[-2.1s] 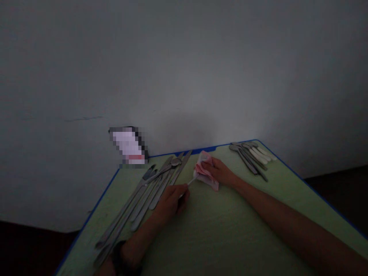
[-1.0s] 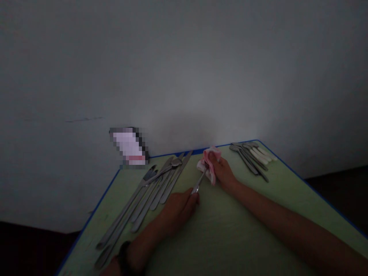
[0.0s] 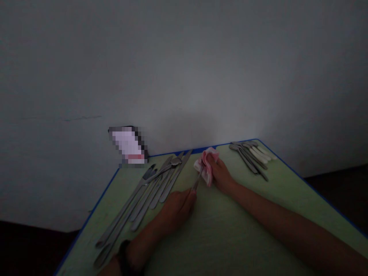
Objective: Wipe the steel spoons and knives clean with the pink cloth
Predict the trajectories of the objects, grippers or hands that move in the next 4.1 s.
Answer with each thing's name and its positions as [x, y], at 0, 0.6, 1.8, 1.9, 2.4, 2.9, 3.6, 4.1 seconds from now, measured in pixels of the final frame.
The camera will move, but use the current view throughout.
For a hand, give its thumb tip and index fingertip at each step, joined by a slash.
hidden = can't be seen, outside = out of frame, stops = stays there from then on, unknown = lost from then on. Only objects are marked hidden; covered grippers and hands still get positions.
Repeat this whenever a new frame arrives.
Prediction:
left hand: [195, 193]/[191, 208] [188, 188]/[181, 208] [199, 201]/[190, 214] [199, 207]/[187, 221] [196, 188]/[200, 196] [196, 191]/[197, 178] [197, 193]/[198, 178] [200, 199]/[202, 183]

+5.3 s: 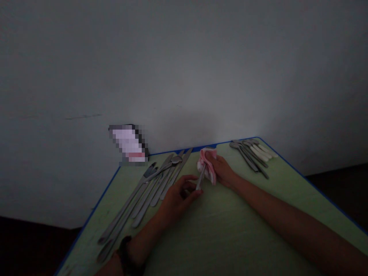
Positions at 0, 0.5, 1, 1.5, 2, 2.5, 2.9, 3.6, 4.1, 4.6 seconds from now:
left hand: [200, 192]/[199, 182] [196, 196]/[189, 212] [198, 189]/[194, 203] [196, 196]/[188, 208] [192, 186]/[188, 200] [198, 189]/[193, 202] [200, 195]/[198, 203] [199, 198]/[200, 201] [199, 192]/[200, 198] [198, 198]/[195, 205]

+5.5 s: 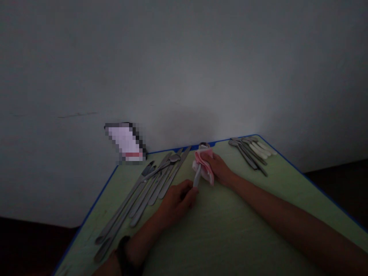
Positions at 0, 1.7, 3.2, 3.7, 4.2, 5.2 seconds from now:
left hand: [197, 189]/[195, 198] [194, 192]/[190, 206] [198, 192]/[194, 201] [198, 191]/[193, 202] [194, 188]/[192, 202] [194, 185]/[193, 199]
right hand: [201, 154]/[200, 159] [209, 148]/[200, 157] [205, 151]/[200, 159] [200, 157]/[198, 158] unknown

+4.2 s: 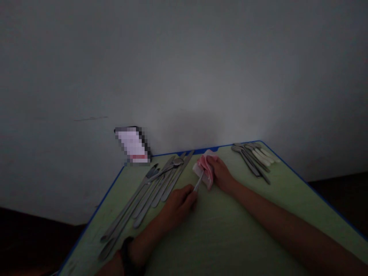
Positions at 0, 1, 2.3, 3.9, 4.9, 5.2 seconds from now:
pink and white cloth: [203, 171] [205, 168] [207, 178] [204, 184] [211, 166] [206, 170]
steel spoon: [201, 177] [201, 173] [204, 175] [194, 180] [202, 172] [200, 167]
left hand: [196, 193]/[194, 206] [196, 189]/[195, 203] [186, 177]/[186, 193] unknown

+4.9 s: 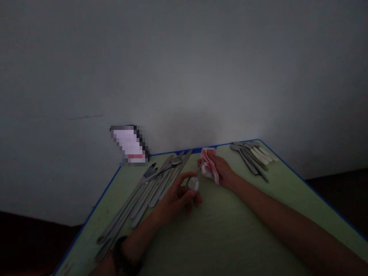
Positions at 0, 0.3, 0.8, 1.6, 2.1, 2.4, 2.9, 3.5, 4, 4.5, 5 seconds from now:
pink and white cloth: [209, 165] [204, 170] [202, 167] [199, 167] [197, 173] [198, 174] [199, 175] [199, 175] [207, 161] [199, 172] [198, 174]
left hand: [195, 190]/[196, 178] [196, 189]/[198, 189] [196, 191]/[199, 195] [198, 187]/[197, 199] [196, 188]/[195, 200] [196, 189]/[196, 204] [197, 190]/[195, 205] [195, 189]/[192, 200] [196, 191]/[195, 203] [191, 182]/[195, 198] [190, 180]/[193, 198]
right hand: [207, 152]/[201, 159] [201, 160]/[196, 165] [204, 155]/[200, 160] [203, 159]/[198, 163] [198, 173]/[194, 168] [195, 178]/[193, 173] [196, 177]/[194, 174] [198, 170]/[195, 170] [213, 150]/[207, 155] [199, 174]/[193, 171] [197, 179]/[194, 175]

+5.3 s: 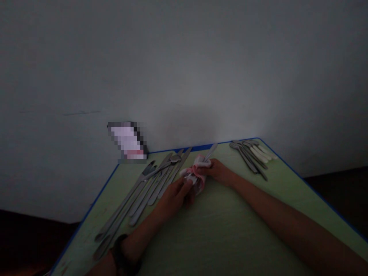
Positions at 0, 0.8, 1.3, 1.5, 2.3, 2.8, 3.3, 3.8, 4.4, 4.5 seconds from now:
left hand: [193, 180]/[196, 190] [195, 184]/[187, 176] [191, 180]/[189, 178] [191, 179]/[190, 180] [194, 183]/[189, 176] stops

